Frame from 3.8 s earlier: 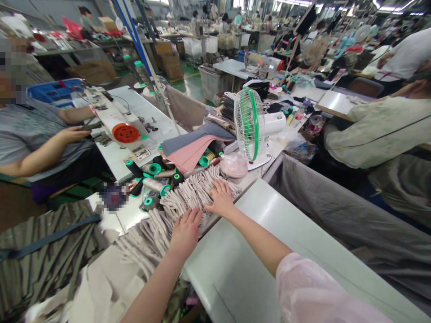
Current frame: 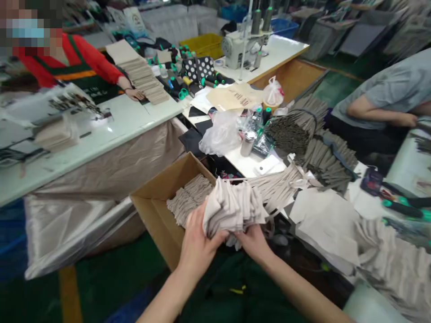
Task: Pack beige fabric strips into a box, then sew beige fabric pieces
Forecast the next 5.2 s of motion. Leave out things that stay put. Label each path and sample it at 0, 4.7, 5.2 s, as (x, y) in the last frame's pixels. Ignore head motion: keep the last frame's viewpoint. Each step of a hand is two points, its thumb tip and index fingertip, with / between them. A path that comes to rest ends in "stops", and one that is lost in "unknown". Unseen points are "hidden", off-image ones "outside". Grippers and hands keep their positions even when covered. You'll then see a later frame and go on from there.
large stack of beige fabric strips: (397, 267) (404, 248) (413, 254)
right hand: (230, 225)/(228, 216) outside outside

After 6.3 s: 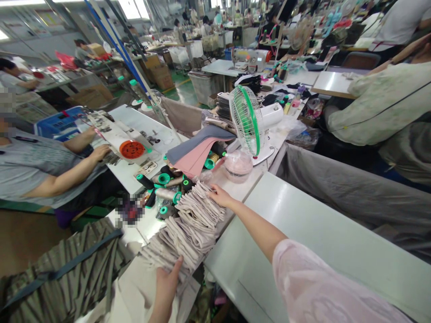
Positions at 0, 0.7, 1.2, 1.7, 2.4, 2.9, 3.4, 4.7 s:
left hand: (180, 255)/(177, 257) (181, 255)/(176, 257) (180, 256)/(177, 258) (169, 256)/(144, 264) (216, 213)/(213, 214) (213, 209)/(210, 211) (209, 206)/(209, 212) (219, 220)/(212, 210)
right hand: (207, 195)/(207, 186) (213, 195)/(208, 183) (209, 209)/(207, 188) (217, 202)/(212, 189) (218, 193)/(215, 192) (225, 207)/(217, 198) (221, 203)/(217, 198) (209, 205)/(213, 193)

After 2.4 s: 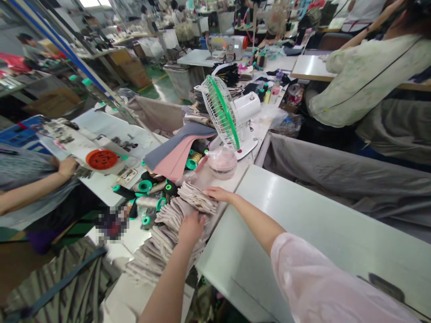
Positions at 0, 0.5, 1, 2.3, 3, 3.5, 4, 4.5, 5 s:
large stack of beige fabric strips: (173, 231) (174, 230) (172, 230) (170, 234) (167, 239) (167, 242) stops
left hand: (202, 216)/(200, 217) (200, 212)/(197, 215) (195, 210)/(196, 215) (206, 224)/(198, 214) (201, 240)/(201, 222) (193, 251)/(189, 230) (200, 247)/(196, 227) (193, 268)/(192, 243) (189, 270)/(191, 246)
right hand: (203, 195)/(200, 194) (212, 208)/(203, 200) (208, 204)/(203, 200) (194, 210)/(198, 196) (198, 210)/(196, 197) (193, 222)/(194, 197) (188, 224)/(194, 198) (193, 212)/(195, 194) (189, 225)/(193, 197)

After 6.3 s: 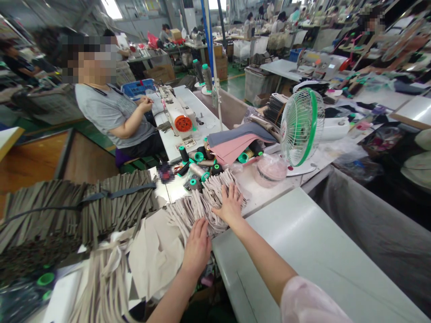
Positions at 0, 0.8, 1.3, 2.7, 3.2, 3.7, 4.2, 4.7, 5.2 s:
large stack of beige fabric strips: (205, 205) (208, 205) (208, 206) (216, 207) (210, 212) (151, 292) outside outside outside
left hand: (205, 236)/(208, 221) (207, 248)/(208, 225) (198, 252)/(202, 237) unknown
right hand: (213, 209)/(223, 186) (205, 215)/(210, 195) (195, 218)/(202, 195) (228, 186)/(229, 185) (222, 196)/(225, 190) unknown

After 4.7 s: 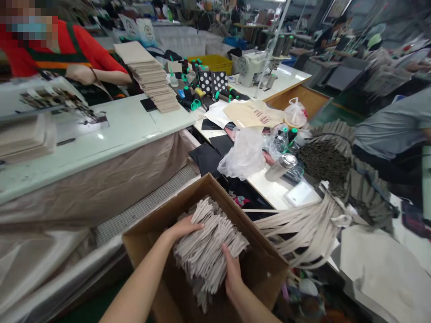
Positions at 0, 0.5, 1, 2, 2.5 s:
large stack of beige fabric strips: (209, 244) (212, 230) (214, 219) (206, 239) (219, 279)
open cardboard box: (204, 265) (204, 265) (204, 265) (215, 273) outside

